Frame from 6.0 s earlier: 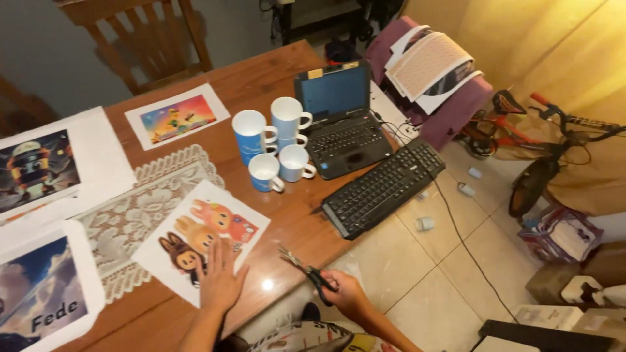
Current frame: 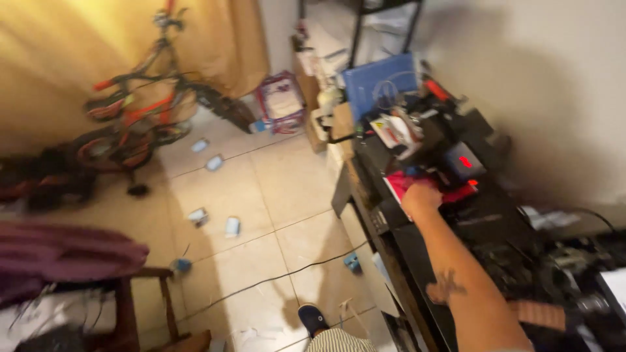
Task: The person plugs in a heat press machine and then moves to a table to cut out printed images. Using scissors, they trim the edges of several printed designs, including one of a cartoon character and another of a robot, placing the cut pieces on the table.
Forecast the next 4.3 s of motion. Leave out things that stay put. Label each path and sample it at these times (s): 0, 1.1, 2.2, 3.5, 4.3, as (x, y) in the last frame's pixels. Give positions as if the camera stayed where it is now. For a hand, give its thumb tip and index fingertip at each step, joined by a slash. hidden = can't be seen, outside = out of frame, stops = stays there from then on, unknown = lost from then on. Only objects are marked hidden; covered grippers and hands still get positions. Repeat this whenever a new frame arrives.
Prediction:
left hand: (233, 334)/(239, 344) outside outside outside outside
right hand: (404, 198)/(420, 190) outside outside outside outside

